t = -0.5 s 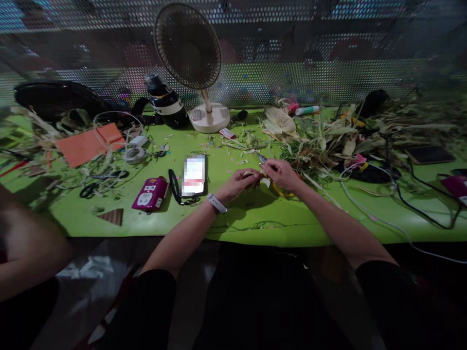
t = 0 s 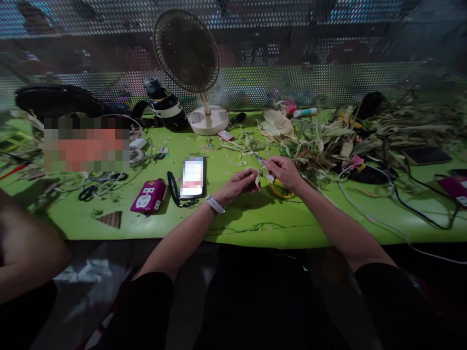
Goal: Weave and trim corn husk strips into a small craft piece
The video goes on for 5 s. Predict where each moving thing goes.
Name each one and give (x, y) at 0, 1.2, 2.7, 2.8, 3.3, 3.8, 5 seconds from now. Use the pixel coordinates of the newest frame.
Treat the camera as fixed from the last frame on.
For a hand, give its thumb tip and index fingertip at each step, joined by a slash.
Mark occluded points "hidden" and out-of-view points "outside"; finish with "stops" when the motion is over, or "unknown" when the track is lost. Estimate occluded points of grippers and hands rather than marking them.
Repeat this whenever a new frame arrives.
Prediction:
small woven corn husk piece: (260, 179) (248, 168) (250, 167) (249, 167) (256, 165) (255, 169) (254, 171)
left hand: (258, 176)/(258, 181) (253, 174)/(249, 171) (255, 169)/(252, 177) (254, 170)/(251, 176) (254, 167)/(252, 165) (255, 166)/(253, 169) (257, 169)/(257, 172)
right hand: (261, 161)/(269, 173) (251, 180)/(256, 189) (257, 170)/(258, 175) (257, 169)/(259, 174) (259, 163)/(265, 172) (260, 159)/(265, 166) (261, 176)/(259, 176)

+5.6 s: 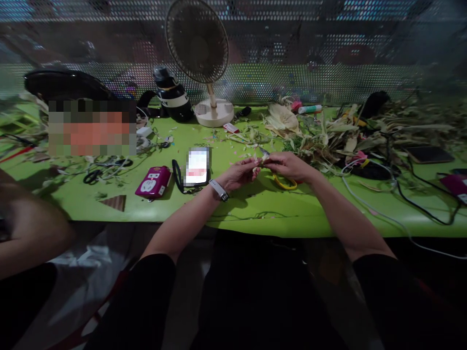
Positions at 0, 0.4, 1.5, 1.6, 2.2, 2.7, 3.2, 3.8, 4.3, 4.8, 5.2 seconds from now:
small woven corn husk piece: (257, 165) (259, 158) (261, 154) (260, 152) (260, 156) (255, 152) (251, 154) (251, 154) (251, 154) (251, 154) hidden
long pale corn husk leaf: hidden hidden hidden hidden hidden hidden hidden (301, 129) (333, 61) (300, 148) (287, 147)
left hand: (261, 162)/(259, 162) (255, 153)/(257, 156) (244, 145)/(242, 142) (248, 150)/(246, 147) (261, 163)/(258, 158) (241, 157)/(248, 149) (231, 152)/(236, 148) (234, 153)/(239, 150) (248, 141)/(249, 137) (296, 161)/(290, 160) (282, 157)/(274, 157)
right hand: (265, 167)/(262, 170) (263, 164)/(262, 165) (266, 151)/(268, 157) (267, 150)/(269, 155) (262, 156)/(266, 159) (259, 160)/(259, 158) (289, 133)/(287, 134) (291, 110)/(296, 113) outside/(371, 3) (309, 109)/(299, 124) (278, 144)/(282, 152)

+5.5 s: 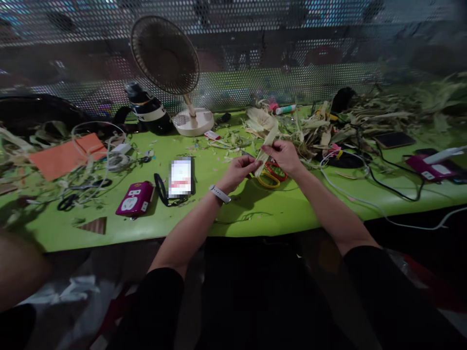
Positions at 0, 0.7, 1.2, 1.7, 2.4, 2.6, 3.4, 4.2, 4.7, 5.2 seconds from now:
yellow and red handled scissors: (266, 173) (266, 173) (266, 173) (266, 173) (266, 173) (266, 168) (269, 150) (258, 160) (268, 162) (271, 172)
long pale corn husk leaf: (267, 147) (264, 137) (243, 151) (233, 153) (220, 153) (221, 153) (216, 150) (221, 154) (225, 152) (246, 151)
left hand: (265, 163)/(257, 167) (262, 161)/(252, 165) (263, 160)/(258, 157) (255, 152)/(252, 149) (241, 144)/(239, 149) (241, 143)/(238, 147) (228, 140)/(227, 140) (235, 142)/(234, 143) (244, 145)/(243, 146) (258, 159)/(254, 151)
right hand: (259, 148)/(265, 154) (257, 155)/(263, 160) (256, 160)/(259, 164) (257, 160)/(258, 152) (291, 154)/(288, 152) (276, 165)/(277, 163) (267, 160)/(275, 161) (249, 170)/(262, 168) (268, 167)/(275, 166) (257, 163)/(264, 167)

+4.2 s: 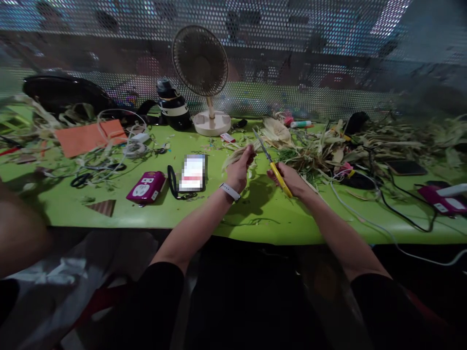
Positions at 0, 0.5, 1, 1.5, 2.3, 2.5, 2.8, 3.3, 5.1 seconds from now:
yellow and red handled scissors: (272, 166) (279, 171) (284, 179) stops
long pale corn husk leaf: (236, 156) (241, 155) (262, 156) (270, 154) (273, 146) (274, 146) (265, 146) (266, 148) hidden
left hand: (252, 146)/(250, 148) (260, 151)/(258, 151) (274, 165)/(269, 158) (270, 159)/(268, 157) (273, 164)/(265, 166) (274, 165)/(270, 167) (272, 162)/(264, 167) (276, 165)/(266, 168) (264, 178)/(263, 182)
right hand: (262, 174)/(274, 175) (278, 176)/(285, 176) (272, 169)/(277, 174) (270, 170)/(276, 172) (271, 166)/(276, 170) (269, 171)/(273, 172) (272, 169)/(276, 170) (274, 164)/(276, 167) unknown

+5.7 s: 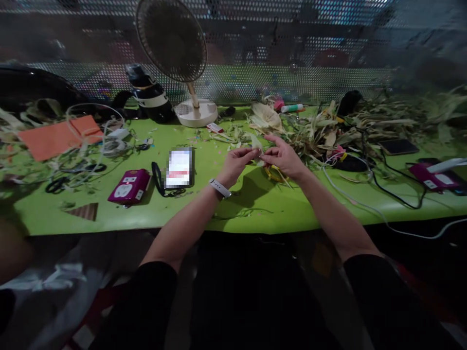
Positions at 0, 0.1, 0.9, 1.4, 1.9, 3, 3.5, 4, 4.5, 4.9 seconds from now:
long pale corn husk leaf: (256, 145) (256, 147) (255, 141) (258, 143) (258, 143) (253, 140) (260, 146) (265, 148) (269, 142) (269, 144)
left hand: (262, 151)/(260, 154) (260, 149)/(257, 153) (260, 146)/(258, 149) (264, 155)/(262, 149) (265, 155)/(263, 148) (262, 154)/(256, 153) (265, 160)/(258, 155) (264, 154)/(260, 150) (271, 166)/(268, 166) (273, 168)/(268, 169)
right hand: (260, 159)/(260, 140) (261, 159)/(260, 142) (261, 156)/(261, 156) (264, 151)/(269, 153) (266, 150)/(270, 148) (265, 148)/(271, 151) (261, 151)/(267, 156) (265, 147)/(269, 153) stops

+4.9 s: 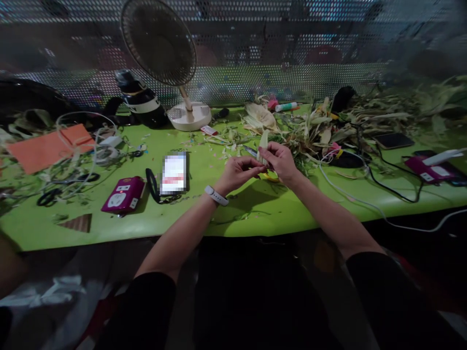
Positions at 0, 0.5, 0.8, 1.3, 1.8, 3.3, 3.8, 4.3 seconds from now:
long pale corn husk leaf: (263, 145) (264, 141) (263, 141) (262, 145) (261, 144) (247, 145) stops
left hand: (268, 170)/(264, 170) (266, 166)/(255, 156) (265, 164)/(257, 163) (267, 168)/(264, 171) (268, 165)/(261, 173) (256, 153)/(253, 160) (257, 154)/(254, 161) (253, 152)/(253, 154)
right hand: (258, 148)/(265, 157) (259, 149)/(265, 157) (258, 151)/(266, 159) (257, 151)/(266, 160) (257, 150)/(266, 160) (254, 161)/(255, 160) (256, 159)/(255, 159) (256, 154)/(257, 156)

